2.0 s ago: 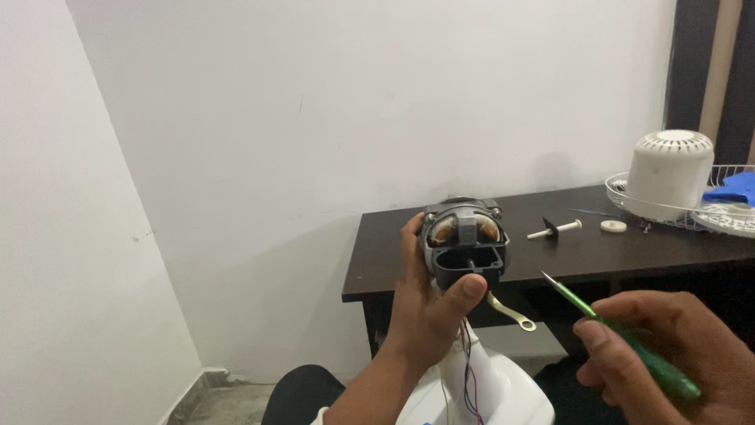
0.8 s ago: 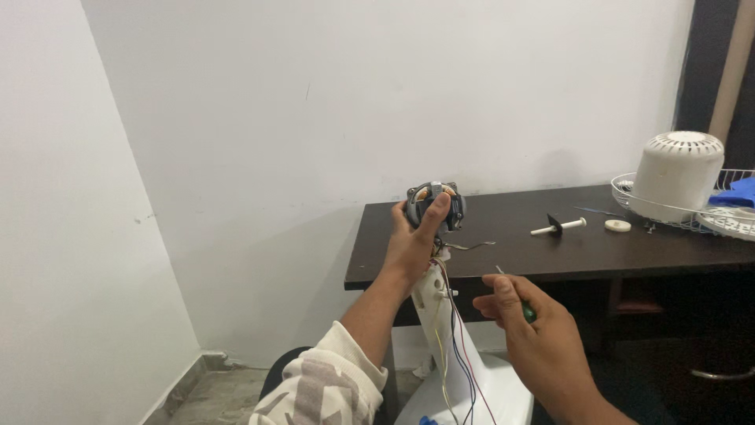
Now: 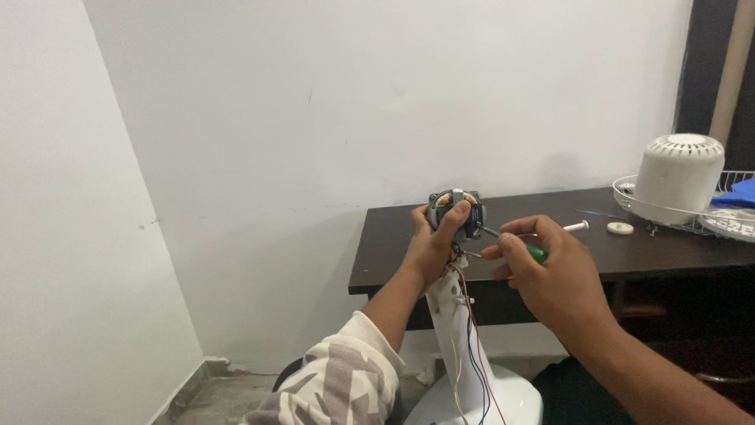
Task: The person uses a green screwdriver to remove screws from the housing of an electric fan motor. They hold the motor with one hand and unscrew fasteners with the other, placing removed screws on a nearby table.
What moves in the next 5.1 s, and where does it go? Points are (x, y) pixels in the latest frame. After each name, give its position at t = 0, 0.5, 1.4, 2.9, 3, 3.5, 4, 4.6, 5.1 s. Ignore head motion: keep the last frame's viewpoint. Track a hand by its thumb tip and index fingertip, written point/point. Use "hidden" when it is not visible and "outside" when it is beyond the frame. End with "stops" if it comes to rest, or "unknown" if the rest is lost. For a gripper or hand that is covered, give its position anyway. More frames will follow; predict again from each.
green screwdriver: (519, 246) (517, 243) (515, 231) (498, 220) (494, 219) (501, 219) (492, 218) (516, 220) (517, 230)
right hand: (506, 237)/(504, 236) (493, 245)/(505, 237) (499, 228)/(508, 256) (497, 216)/(498, 233) (506, 223)/(517, 239) (507, 218)/(514, 225) (496, 220)/(502, 231) (507, 226)/(510, 222) (502, 225)/(510, 231)

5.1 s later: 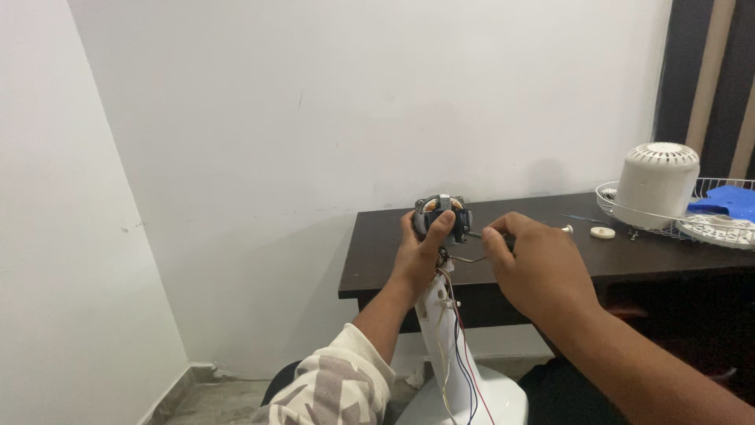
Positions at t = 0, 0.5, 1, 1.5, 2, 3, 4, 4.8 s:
green screwdriver: (501, 238) (525, 247) (510, 246) (505, 238) (502, 240) (501, 239) stops
electric fan motor: (442, 220) (457, 222) stops
left hand: (448, 219)/(425, 216) (483, 237)/(423, 219) (474, 238)/(419, 208) (462, 251)/(438, 201) (460, 249)/(454, 190) (474, 259)/(454, 202) (476, 254)/(452, 200) (477, 252)/(452, 204)
right hand: (487, 234)/(495, 240) (531, 239)/(521, 248) (525, 238)/(509, 248) (518, 228)/(500, 240) (514, 231)/(496, 244) (512, 230)/(497, 248) (502, 227)/(493, 253) (507, 230)/(498, 257)

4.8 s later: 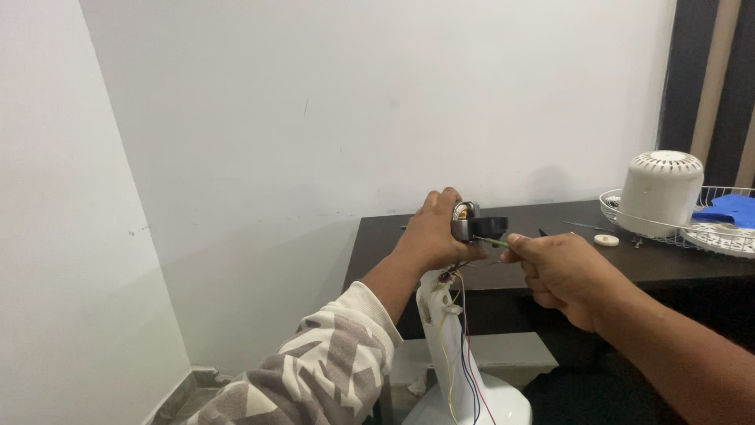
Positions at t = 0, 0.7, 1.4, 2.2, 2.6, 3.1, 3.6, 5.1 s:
green screwdriver: (505, 244) (509, 241) (520, 240) (515, 241) (520, 242) (520, 241) (522, 244) (515, 240)
left hand: (484, 259)/(459, 209) (482, 260)/(456, 208) (484, 262)/(457, 206) (473, 251)/(451, 201) (472, 253)/(455, 201) (472, 251)/(453, 199) (473, 252)/(454, 199) (473, 222)/(454, 200)
right hand: (516, 237)/(506, 265) (500, 248)/(509, 251) (504, 241)/(519, 248) (517, 230)/(522, 250) (510, 230)/(519, 250) (510, 238)/(520, 246) (505, 249)/(510, 251) (515, 237)/(521, 252)

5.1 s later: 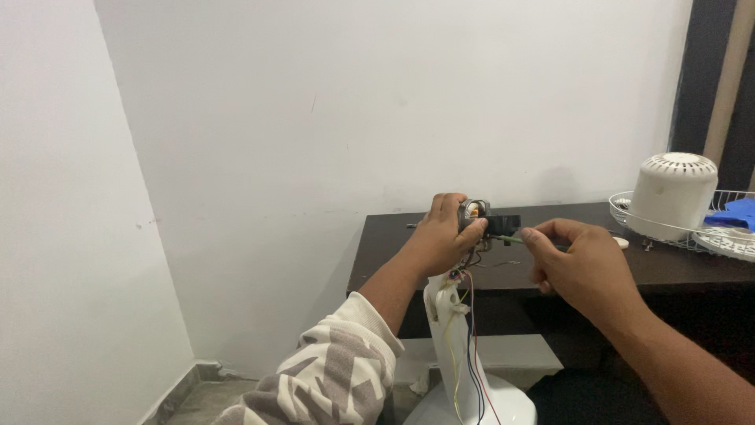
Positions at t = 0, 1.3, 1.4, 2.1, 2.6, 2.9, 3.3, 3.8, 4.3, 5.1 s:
green screwdriver: (523, 241) (528, 234) (528, 233) (534, 242) (529, 244) (523, 246) (543, 235) (510, 231) (508, 247) (523, 252)
electric fan motor: (475, 221) (480, 221) (480, 220) (483, 224) (481, 225) (477, 221) (470, 221) (463, 225) stops
left hand: (481, 222)/(461, 199) (492, 227)/(467, 199) (492, 227)/(468, 200) (494, 230)/(468, 202) (511, 226)/(468, 205) (516, 216)/(458, 204) (496, 212)/(455, 204) (465, 199)/(461, 203) (476, 205)/(463, 200) (466, 198)/(457, 206)
right hand: (523, 238)/(529, 253) (499, 233)/(508, 249) (498, 234)/(507, 249) (502, 240)/(511, 252) (501, 238)/(497, 250) (490, 242)/(500, 254) (522, 234)/(518, 244) (492, 225)/(492, 232) (522, 246)/(505, 254) (510, 246)/(508, 251)

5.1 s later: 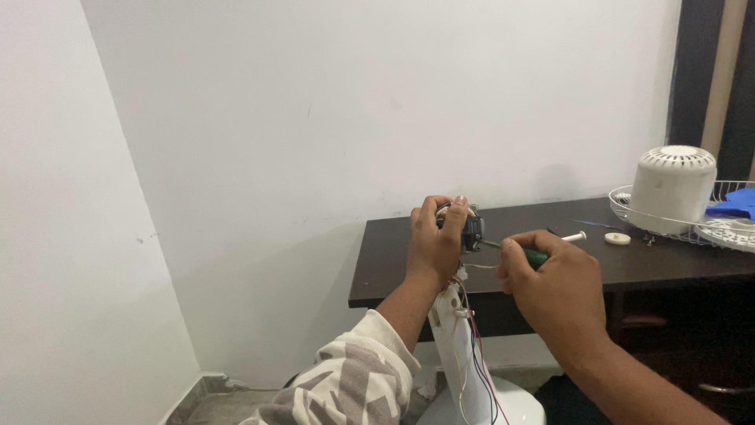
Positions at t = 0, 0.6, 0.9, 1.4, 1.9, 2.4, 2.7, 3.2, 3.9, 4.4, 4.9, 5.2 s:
green screwdriver: (519, 253) (519, 246) (507, 245) (483, 247) (505, 242) (515, 243) (507, 247) (503, 237) (487, 235) (517, 217) (525, 221) (530, 221)
electric fan motor: (459, 228) (460, 228) (461, 227) (460, 229) (459, 227) (459, 227) (458, 226) (456, 226) (453, 223) (461, 218) (482, 218) (482, 216)
left hand: (461, 201)/(452, 209) (461, 200)/(451, 209) (469, 207)/(452, 211) (469, 211)/(451, 210) (468, 209)/(448, 209) (466, 208)/(447, 207) (463, 207)/(446, 204) (463, 206)/(445, 206) (464, 204)/(443, 204) (471, 198)/(449, 199) (495, 202)/(466, 200) (498, 197)/(470, 201)
right hand: (506, 248)/(505, 252) (505, 243)/(512, 251) (493, 248)/(504, 252) (479, 257)/(487, 255) (494, 245)/(508, 252) (498, 235)/(511, 251) (489, 245)/(506, 250) (489, 241)/(501, 245) (491, 247)/(501, 246) (496, 219)/(510, 223) (524, 214)/(533, 226) (527, 212)/(536, 224)

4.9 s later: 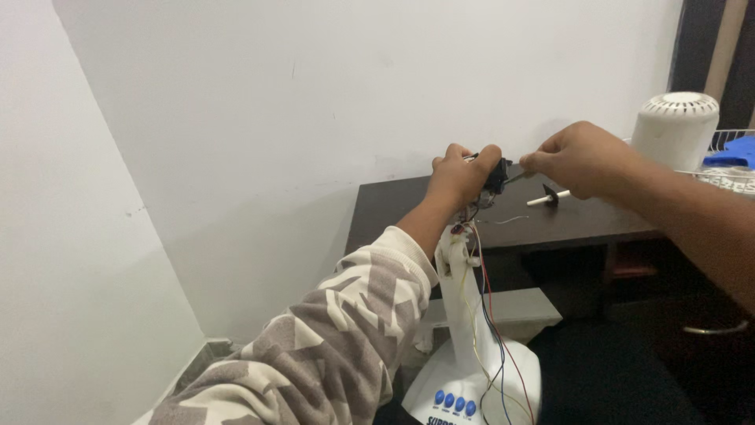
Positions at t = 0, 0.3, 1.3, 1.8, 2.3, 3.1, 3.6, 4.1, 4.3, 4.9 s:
green screwdriver: (526, 174) (532, 173) (540, 168) (538, 174) (531, 181) stops
right hand: (525, 165)/(534, 178) (528, 163)/(538, 176) (526, 179)/(532, 181) (527, 188)/(518, 179) (534, 170)/(536, 192) (535, 190)/(525, 185) (528, 178)/(543, 182) (523, 175)/(531, 186) (535, 176)/(536, 192) (538, 168)/(535, 192)

